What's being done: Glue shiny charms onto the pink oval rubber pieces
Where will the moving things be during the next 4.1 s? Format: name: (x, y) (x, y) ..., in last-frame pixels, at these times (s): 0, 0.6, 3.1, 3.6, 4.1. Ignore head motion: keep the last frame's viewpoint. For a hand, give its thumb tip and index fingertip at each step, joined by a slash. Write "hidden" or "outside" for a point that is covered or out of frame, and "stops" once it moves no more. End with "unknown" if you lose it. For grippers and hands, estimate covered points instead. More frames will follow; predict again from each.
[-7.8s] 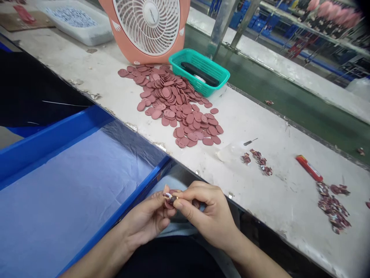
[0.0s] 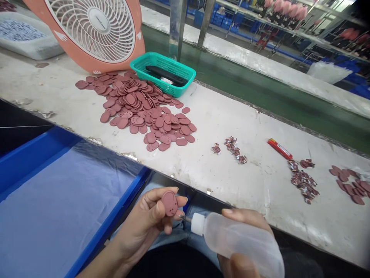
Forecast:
translucent glue bottle: (238, 240) (231, 234) (198, 161) stops
pink oval rubber piece: (169, 204) (170, 202) hidden hidden (152, 195)
shiny charm: hidden hidden (214, 52) (238, 66) (279, 91)
right hand: (241, 253)/(233, 215) (233, 243)/(223, 212) (198, 176)/(201, 137) (209, 74)/(212, 72) (269, 98)/(263, 100)

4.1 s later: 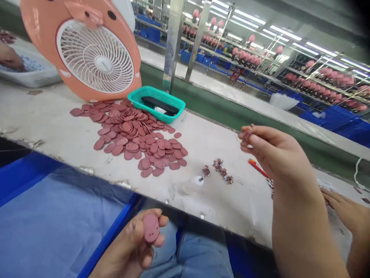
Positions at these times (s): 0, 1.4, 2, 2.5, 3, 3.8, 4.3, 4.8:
pink oval rubber piece: (151, 228) (168, 257) (169, 264) outside (166, 274) (167, 259) (165, 251) (140, 221)
shiny charm: (247, 135) outside outside hidden hidden outside outside (113, 249)
left hand: (146, 220)/(156, 215) (167, 245)/(177, 247) (169, 253)/(177, 257) outside/(175, 274) outside/(174, 263) (168, 251)/(176, 256) (167, 244)/(172, 243) (134, 242)/(131, 240)
right hand: (243, 134)/(239, 135) (180, 270)/(176, 264) (180, 277)/(172, 276) unknown

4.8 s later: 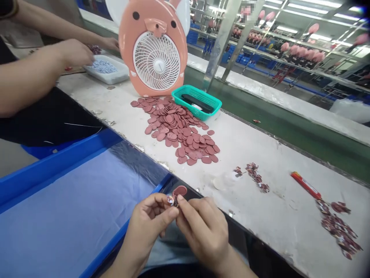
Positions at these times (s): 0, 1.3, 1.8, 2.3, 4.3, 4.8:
translucent glue bottle: (224, 181) (224, 181) (223, 184) (243, 210) hidden hidden
pink oval rubber piece: (182, 160) (182, 160) (182, 160) (185, 188) (206, 218) (205, 217)
right hand: (181, 208)/(179, 198) (205, 213)/(200, 211) (214, 188)/(228, 178) (225, 207)/(229, 199) unknown

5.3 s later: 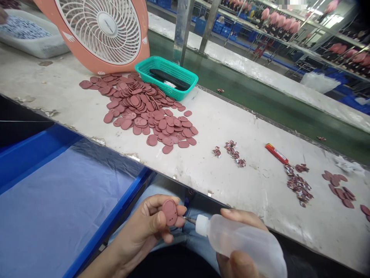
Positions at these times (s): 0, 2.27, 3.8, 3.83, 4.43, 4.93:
translucent glue bottle: (243, 242) (203, 157) stops
pink oval rubber piece: (169, 212) hidden (171, 225) (171, 225) (164, 244) (160, 232)
shiny charm: (220, 90) (244, 145) (181, 239) (180, 239) hidden (148, 260)
right hand: (234, 248)/(228, 214) (246, 144)/(241, 140) (185, 237)/(179, 233) (184, 237)/(178, 233) (186, 268)/(167, 277) (181, 247)/(158, 249)

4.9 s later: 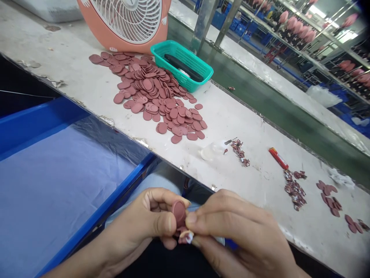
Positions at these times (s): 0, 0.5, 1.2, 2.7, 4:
translucent glue bottle: (212, 151) (212, 151) (212, 151) (212, 151) (191, 182)
pink oval rubber piece: (179, 214) (175, 205) (151, 172) hidden hidden
shiny charm: (185, 236) (182, 213) (142, 181) hidden hidden
left hand: (181, 220)/(186, 216) (179, 198)/(182, 207) (146, 184)/(139, 186) unknown
right hand: (194, 231)/(182, 229) (189, 217)/(181, 207) (152, 187)/(150, 178) (191, 186)/(188, 181) (179, 185)/(181, 170)

